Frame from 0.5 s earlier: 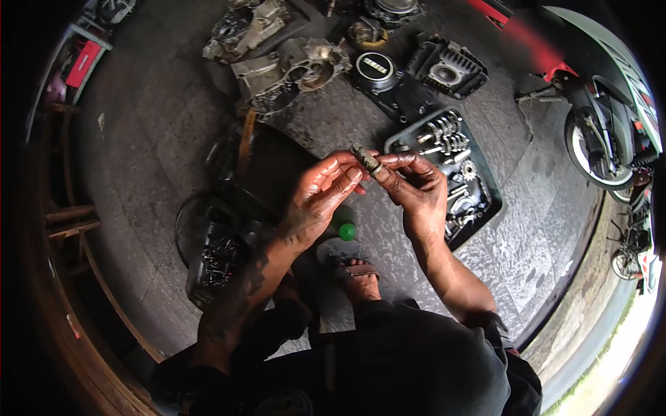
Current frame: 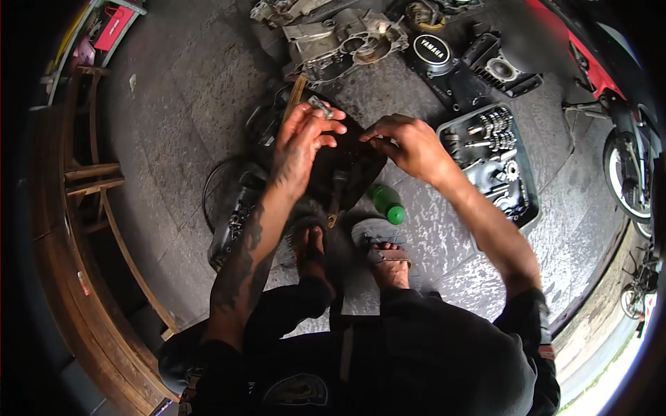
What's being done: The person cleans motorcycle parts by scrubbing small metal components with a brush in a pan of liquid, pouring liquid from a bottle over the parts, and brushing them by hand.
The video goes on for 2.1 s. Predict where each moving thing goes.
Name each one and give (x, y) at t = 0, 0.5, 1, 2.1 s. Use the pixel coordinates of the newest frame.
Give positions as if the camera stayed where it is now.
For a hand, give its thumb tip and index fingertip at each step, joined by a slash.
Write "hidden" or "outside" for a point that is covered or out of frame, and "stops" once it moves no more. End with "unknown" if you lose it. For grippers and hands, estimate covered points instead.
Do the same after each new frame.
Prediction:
small metal shaft: (321, 107) (297, 123) (306, 142) (304, 146)
brush with dark red, yellow-tipped handle: (337, 194) (336, 199) (337, 122) (336, 126)
left hand: (322, 113)/(329, 106) (297, 120)/(303, 129) (313, 147)/(311, 138) (314, 147)/(309, 141)
right hand: (380, 145)/(367, 135) (345, 181)/(330, 183) (333, 132)/(329, 124) (334, 140)/(333, 131)

